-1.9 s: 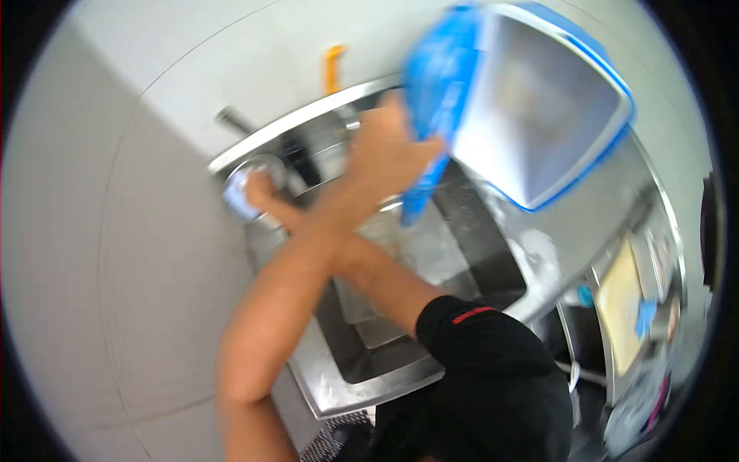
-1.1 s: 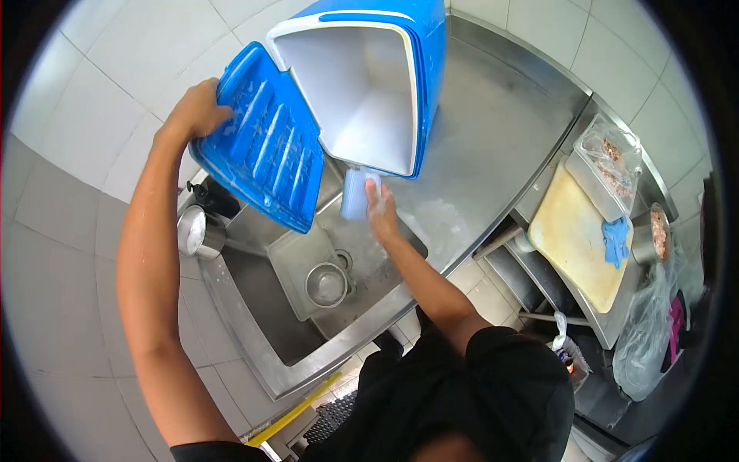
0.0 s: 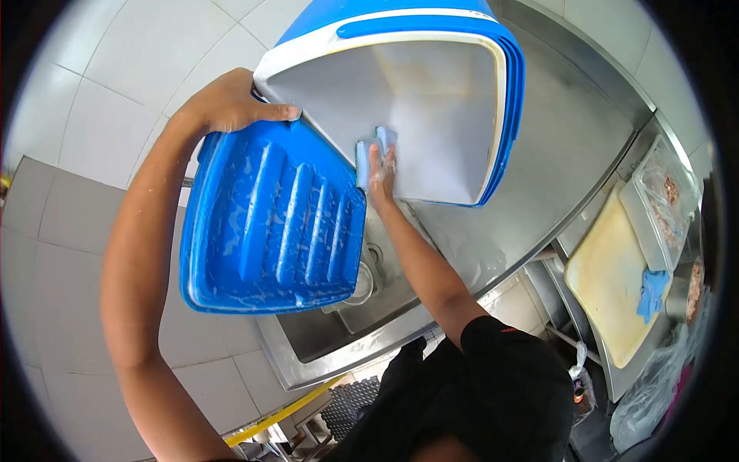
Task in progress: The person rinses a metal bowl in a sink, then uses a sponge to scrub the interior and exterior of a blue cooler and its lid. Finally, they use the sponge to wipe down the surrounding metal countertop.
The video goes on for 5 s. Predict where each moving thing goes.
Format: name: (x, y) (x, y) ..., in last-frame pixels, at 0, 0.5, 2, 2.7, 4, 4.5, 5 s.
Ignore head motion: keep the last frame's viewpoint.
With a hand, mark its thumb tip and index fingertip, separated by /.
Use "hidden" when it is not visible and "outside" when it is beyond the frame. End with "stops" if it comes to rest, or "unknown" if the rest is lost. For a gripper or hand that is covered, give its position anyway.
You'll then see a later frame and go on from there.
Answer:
blue cooler with white interior: (398, 92) (404, 72) (409, 65) (404, 65) (400, 82) (399, 69) (395, 50)
blue ribbed cooler lid: (275, 217) (286, 200) (288, 206) (289, 194) (281, 209) (266, 220) (279, 207)
light blue and green sponges: (373, 157) hidden (382, 98) hidden (369, 127) (295, 93) (314, 80)
left hand: (290, 115)/(266, 95) (299, 100)/(284, 90) (283, 113)/(283, 89) (283, 112)/(280, 89) (273, 107)/(274, 89) (266, 104)/(277, 89) (268, 101)/(279, 81)
right hand: (372, 145)/(391, 144) (341, 57)/(347, 47) (376, 91)/(386, 85) (353, 63)/(364, 53) (366, 122)/(373, 117) (302, 63)/(329, 51) (353, 25)/(364, 22)

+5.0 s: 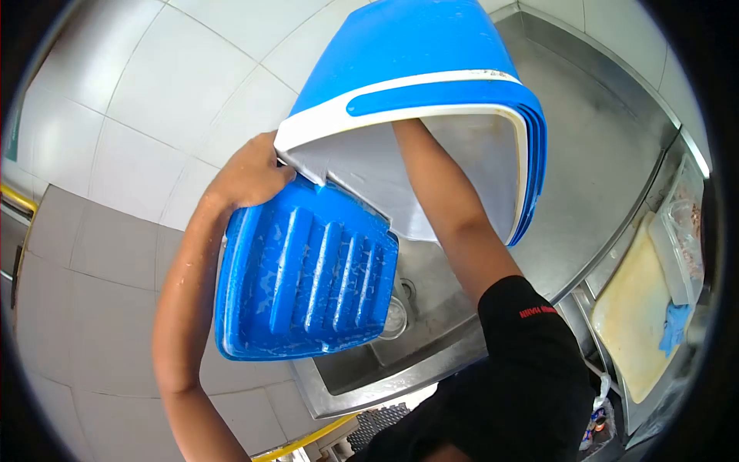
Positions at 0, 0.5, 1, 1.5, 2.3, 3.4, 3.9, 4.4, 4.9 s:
blue cooler with white interior: (416, 104) (433, 130) (401, 118) (386, 102) (403, 119) (395, 88) (378, 113) (366, 147) (387, 139)
blue ribbed cooler lid: (306, 271) (303, 277) (295, 283) (284, 269) (294, 251) (285, 259) (280, 267) (282, 280) (282, 270)
light blue and green sponges: (334, 142) (354, 128) hidden hidden (465, 111) hidden hidden (467, 99) (450, 128)
left hand: (289, 168)/(299, 142) (292, 173)/(300, 156) (285, 172)/(291, 156) (279, 170)/(283, 158) (282, 168)/(291, 147) (277, 167)/(287, 151) (278, 167)/(283, 154) (282, 166)/(281, 153) (286, 162)/(285, 147)
right hand: (373, 66)/(385, 60) (407, 95)/(377, 71) (445, 14)/outside (362, 70)/(367, 57) (451, 112)/(465, 105) (416, 79)/(423, 65) (445, 68)/(447, 54) (458, 103)/(470, 95) (433, 139)/(460, 121)

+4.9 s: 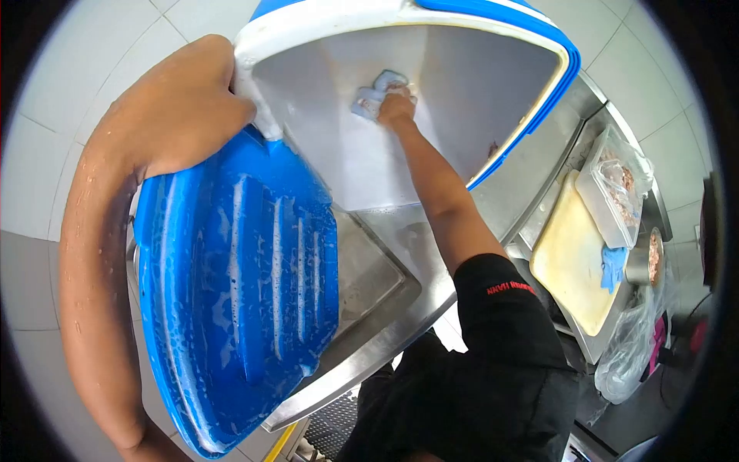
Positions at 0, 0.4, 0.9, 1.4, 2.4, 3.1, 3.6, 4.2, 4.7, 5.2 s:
blue cooler with white interior: (404, 81) (401, 158) (377, 173) (408, 115) (445, 87) (453, 124) (451, 141) (468, 113) (482, 8) (476, 34)
blue ribbed cooler lid: (240, 283) (237, 294) (248, 267) (282, 249) (247, 288) (273, 334) (310, 281) (283, 299) (284, 326) (309, 296)
light blue and green sponges: (380, 95) (385, 179) (458, 160) (452, 144) (404, 102) (431, 127) (510, 89) (560, 100) hidden hidden
left hand: (242, 102)/(232, 85) (244, 121)/(228, 105) (250, 129)/(241, 115) (282, 75)/(254, 72) (292, 77)/(268, 53) (283, 96)/(245, 90) (290, 95)/(278, 89) (310, 91)/(267, 79) (318, 65)/(262, 58) (324, 71)/(282, 47)
right hand: (361, 105)/(390, 88) (391, 184)/(395, 168) (454, 173)/(452, 162) (449, 148)/(449, 127) (389, 109)/(397, 97) (426, 133)/(429, 119) (490, 90)/(494, 80) (575, 93)/(570, 58) outside (405, 55)/(417, 42)

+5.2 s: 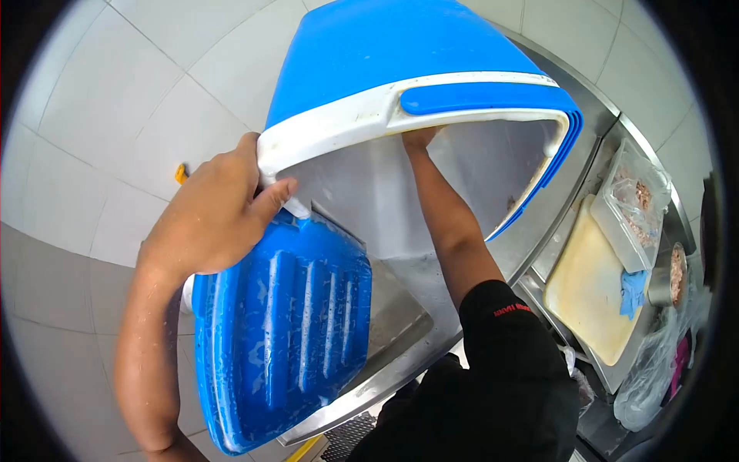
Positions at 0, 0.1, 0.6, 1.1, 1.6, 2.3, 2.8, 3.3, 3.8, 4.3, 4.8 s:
blue cooler with white interior: (416, 110) (415, 108) (409, 102) (407, 106) (402, 115) (361, 140) (359, 146) (386, 140) (347, 114) (331, 123) (331, 123)
blue ribbed cooler lid: (283, 329) (283, 328) (284, 333) (288, 337) (295, 325) (237, 247) (244, 260) (310, 219) (264, 202) (237, 211) (237, 211)
light blue and green sponges: hidden hidden hidden (422, 141) (405, 191) (365, 298) (434, 257) (437, 194) (372, 227) (211, 323) (199, 303)
left hand: (285, 183)/(262, 157) (282, 186)/(261, 157) (277, 184)/(251, 167) (279, 180)/(247, 175) (285, 178)/(252, 164) (194, 150)/(194, 129) (174, 236)/(170, 201) (224, 151)/(210, 142) (203, 196)/(215, 186) (279, 395)/(266, 385) (294, 432)/(287, 423)
right hand: (406, 102)/(416, 88) (403, 96)/(413, 80) (410, 107)/(422, 90) (444, 128)/(439, 120) (463, 25)/(450, 3) (377, 282)/(362, 275) (459, 240)/(438, 233) (452, 179)/(439, 171) (371, 216)/(379, 208) (201, 322)/(203, 309) (196, 314)/(197, 292)

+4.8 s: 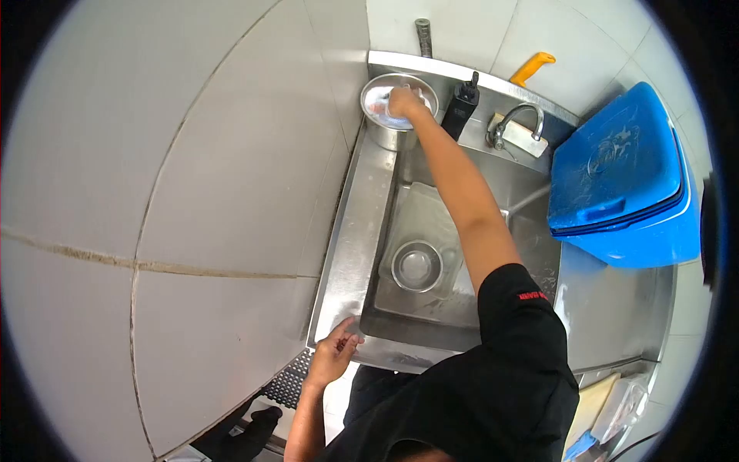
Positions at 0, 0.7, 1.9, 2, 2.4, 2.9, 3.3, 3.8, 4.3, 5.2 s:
light blue and green sponges: (388, 107) (433, 157) (654, 306) (651, 305) (626, 312) (616, 313) (598, 310) (426, 179) (402, 110) (416, 70)
metal soap pot: (397, 112) (428, 157) (633, 315) (642, 316) (649, 308) (630, 318) (577, 285) (434, 182) (404, 112) (402, 114)
left hand: (355, 339)/(353, 320) (390, 297)/(387, 266) (648, 311)/(655, 291) (647, 309)/(653, 289) (621, 317)/(630, 296) (616, 321)/(617, 294) (597, 319)/(596, 280) (416, 301)/(391, 261) (345, 371)/(337, 356) (402, 340)/(403, 319)
right hand: (373, 110)/(395, 98) (453, 171)/(453, 173) (643, 320)/(641, 321) (655, 321)/(652, 323) (658, 316)/(656, 315) (627, 336)/(628, 336) (584, 308)/(589, 308) (465, 191)/(467, 189) (425, 119)/(439, 118) (412, 90)/(428, 64)

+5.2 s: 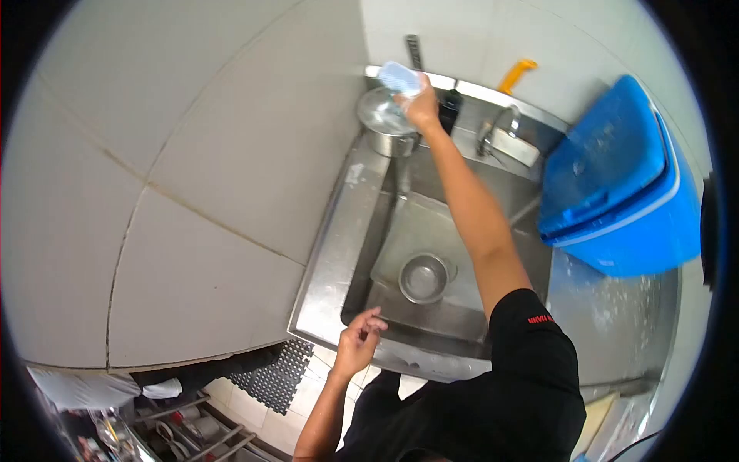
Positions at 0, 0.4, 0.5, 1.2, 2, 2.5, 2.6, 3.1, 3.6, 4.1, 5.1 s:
light blue and green sponges: (400, 80) (524, 264) (566, 298) (603, 319) (600, 306) (631, 309) (641, 318) (641, 362) (642, 362) (609, 366) (595, 334)
left hand: (375, 330)/(377, 310) (471, 330)/(484, 304) (513, 337)/(526, 311) (581, 340)/(593, 323) (582, 314)/(577, 310) (560, 318)/(565, 299) (558, 323)/(565, 299) (557, 338)/(567, 306) (561, 337)/(567, 303) (567, 339)/(570, 316) (556, 386)/(562, 371)
right hand: (395, 97)/(410, 75) (518, 275)/(535, 258) (561, 306)/(572, 293) (607, 317)/(616, 319) (590, 319)/(608, 310) (628, 315)/(637, 315) (636, 327)/(644, 325) (639, 368)/(648, 364) (640, 372)/(642, 366) (602, 370)/(604, 370) (588, 348)/(603, 335)

